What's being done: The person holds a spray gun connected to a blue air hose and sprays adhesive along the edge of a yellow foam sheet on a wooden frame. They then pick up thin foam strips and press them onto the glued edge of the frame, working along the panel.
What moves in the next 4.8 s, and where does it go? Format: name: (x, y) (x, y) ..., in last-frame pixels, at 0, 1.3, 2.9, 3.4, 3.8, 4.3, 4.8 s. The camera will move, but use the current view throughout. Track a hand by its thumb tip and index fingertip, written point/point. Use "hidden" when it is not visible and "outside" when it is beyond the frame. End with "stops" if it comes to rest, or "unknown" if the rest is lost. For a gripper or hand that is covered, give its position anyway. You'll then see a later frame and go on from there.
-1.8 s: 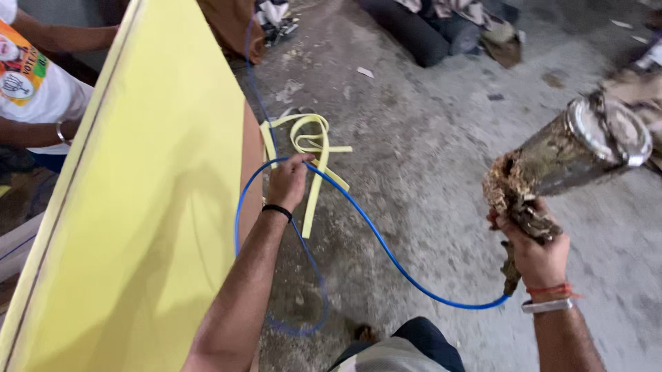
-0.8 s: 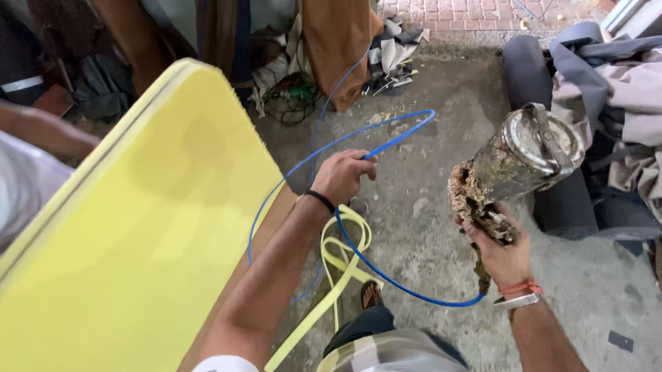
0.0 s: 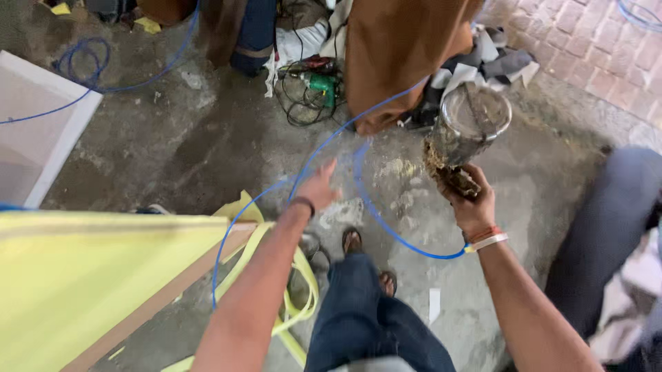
glue-crusted metal spray gun: (462, 139) (398, 111) hidden (372, 113) stops
blue air hose: (310, 160) (246, 196) stops
thin yellow foam strip: (248, 253) (248, 253) (291, 248) (316, 288) outside outside (277, 254)
thin yellow foam strip: (305, 295) (305, 295) (305, 295) (286, 284) (336, 313) (271, 275) (271, 275)
left hand: (341, 195)/(336, 157) (322, 210)/(319, 210) (305, 239)/(296, 245) (318, 282)/(306, 281) outside outside (244, 264)/(235, 268)
right hand: (441, 187)/(453, 169) (394, 127)/(397, 121) unknown

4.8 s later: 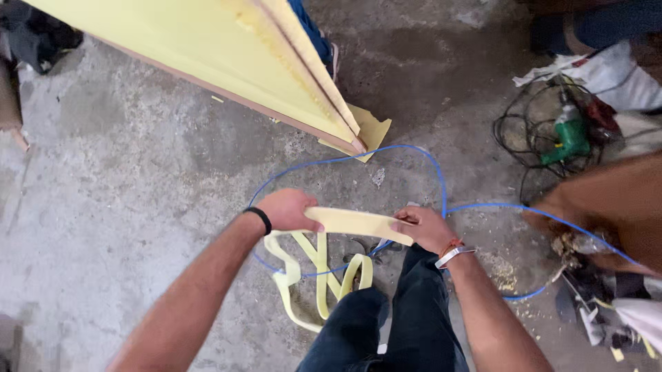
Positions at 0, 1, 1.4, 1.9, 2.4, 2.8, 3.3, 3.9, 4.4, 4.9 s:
thin yellow foam strip: (346, 221) (330, 164) (315, 158) (316, 148) (317, 153) (319, 156) (304, 135) (390, 121) (399, 120) (238, 106)
left hand: (320, 228)/(313, 214) (343, 114)/(337, 116) (346, 107)/(342, 108) (339, 114)/(335, 110) (332, 104)/(328, 106) (333, 106)/(329, 107) (343, 116)/(328, 97) (376, 190)/(372, 165) (391, 193)/(397, 177) (326, 68)/(308, 61)
right hand: (387, 223)/(386, 216) (361, 125)/(357, 119) (361, 122)/(359, 114) (354, 120)/(351, 118) (352, 116)/(359, 113) (351, 117)/(358, 115) (335, 114)/(337, 112) (328, 112)/(325, 101) (329, 106)/(328, 100) (327, 97)/(332, 95)

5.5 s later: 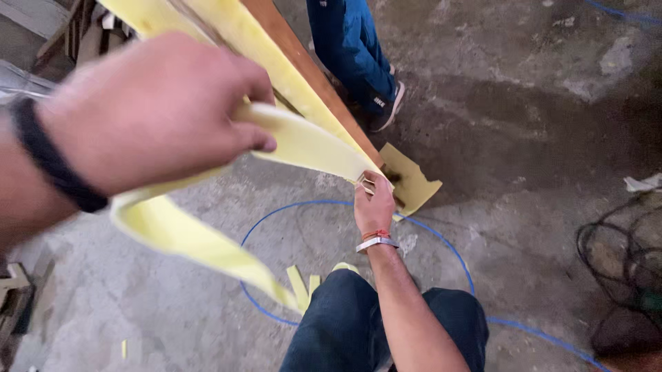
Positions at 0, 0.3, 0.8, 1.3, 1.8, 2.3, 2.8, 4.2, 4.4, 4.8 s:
thin yellow foam strip: (279, 136) (293, 143) (296, 142) (225, 57) (329, 92) (259, 92) (218, 90) outside outside outside
left hand: (264, 140)/(254, 108) (272, 128)/(256, 95) (266, 136)/(258, 96) outside outside outside outside outside outside outside
right hand: (357, 178)/(365, 164) (336, 187)/(351, 163) (310, 172)/(331, 140) (290, 164)/(309, 128) (339, 196)/(369, 174) (318, 170)/(340, 155) (320, 166)/(330, 148) (172, 108)/(126, 16) (148, 110)/outside (84, 102)/outside

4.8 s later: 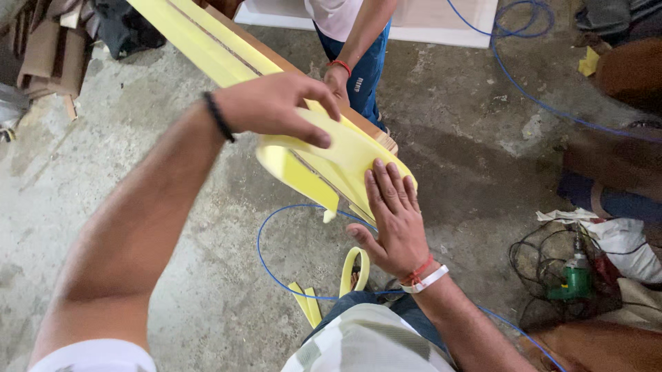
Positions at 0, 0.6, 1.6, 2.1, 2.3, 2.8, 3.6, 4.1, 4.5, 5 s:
thin yellow foam strip: (341, 150) (312, 117) (299, 112) (287, 109) (300, 121) (295, 127) (264, 99) (260, 87) (247, 75) (227, 55)
left hand: (326, 143)/(329, 119) (290, 87)/(289, 72) (265, 92)/(285, 83) (245, 61)/(251, 59) (251, 68)/(256, 65) (261, 96)/(265, 92) (203, 59)/(225, 55) (222, 48)/(226, 41) (224, 49)/(228, 42) (175, 18)/(186, 16)
right hand: (350, 226)/(372, 172) (341, 208)/(364, 151) (294, 180)/(336, 127) (349, 197)/(396, 178) (344, 197)/(386, 175) (293, 173)/(330, 144) (256, 142)/(294, 106) (247, 131)/(285, 93) (229, 119)/(261, 77) (216, 102)/(245, 56)

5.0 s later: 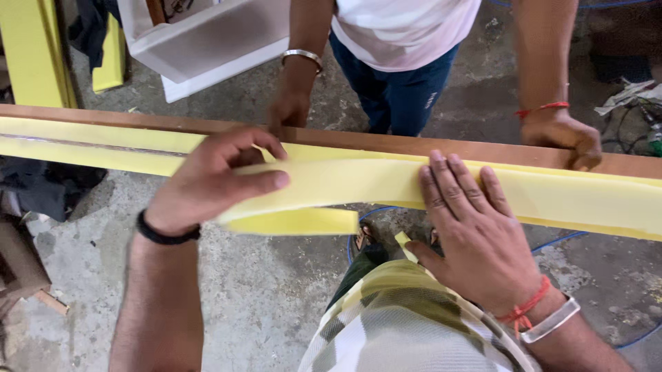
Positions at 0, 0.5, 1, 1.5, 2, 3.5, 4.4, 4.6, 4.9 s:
thin yellow foam strip: (398, 181) (355, 168) (349, 179) (360, 188) (301, 172) (188, 147) (123, 128) (113, 133) (142, 137)
left hand: (287, 178)/(281, 161) (269, 151)/(258, 140) (278, 165)/(273, 150) (300, 176)/(295, 160) (204, 170)/(218, 146) (124, 130)/(129, 123) (52, 109)/(46, 99) (64, 122)/(61, 113) (65, 124)/(66, 115)
right hand: (410, 247)/(429, 168) (379, 243)/(383, 164) (365, 229)/(391, 156) (353, 237)/(391, 173) (312, 228)/(334, 166) (199, 206)/(198, 141) (151, 194)/(133, 127) (127, 196)/(117, 128) (120, 199)/(119, 132)

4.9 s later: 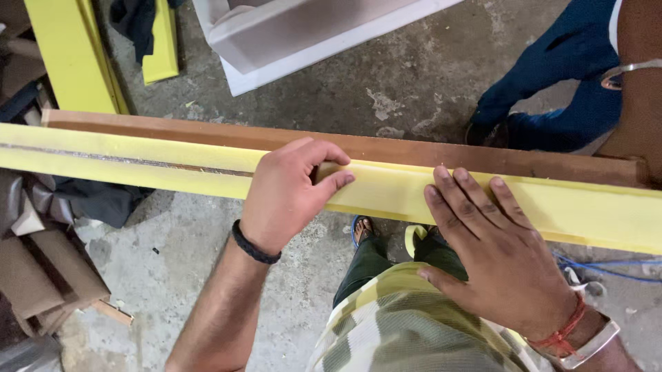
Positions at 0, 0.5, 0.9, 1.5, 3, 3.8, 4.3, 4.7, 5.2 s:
thin yellow foam strip: (533, 207) (508, 205) (500, 204) (503, 201) hidden hidden hidden hidden hidden
thin yellow foam strip: (414, 238) (414, 238) (414, 238) (414, 238) (414, 238) (398, 265) (399, 267) (397, 265) (414, 282)
left hand: (352, 175)/(342, 161) (339, 173)/(334, 163) (337, 165)/(336, 160) (328, 153)/(327, 143) (476, 299)/(483, 289) (397, 277)/(395, 275) (400, 283)/(403, 279) (404, 287)/(403, 285) (435, 332)/(442, 330)
right hand: (423, 272)/(434, 187) (379, 261)/(385, 181) (376, 258)/(385, 176) (366, 253)/(368, 173) (488, 346)/(495, 337) (469, 324)/(469, 319) (461, 314)/(464, 310) (465, 323)/(465, 319) (541, 340)/(540, 331)

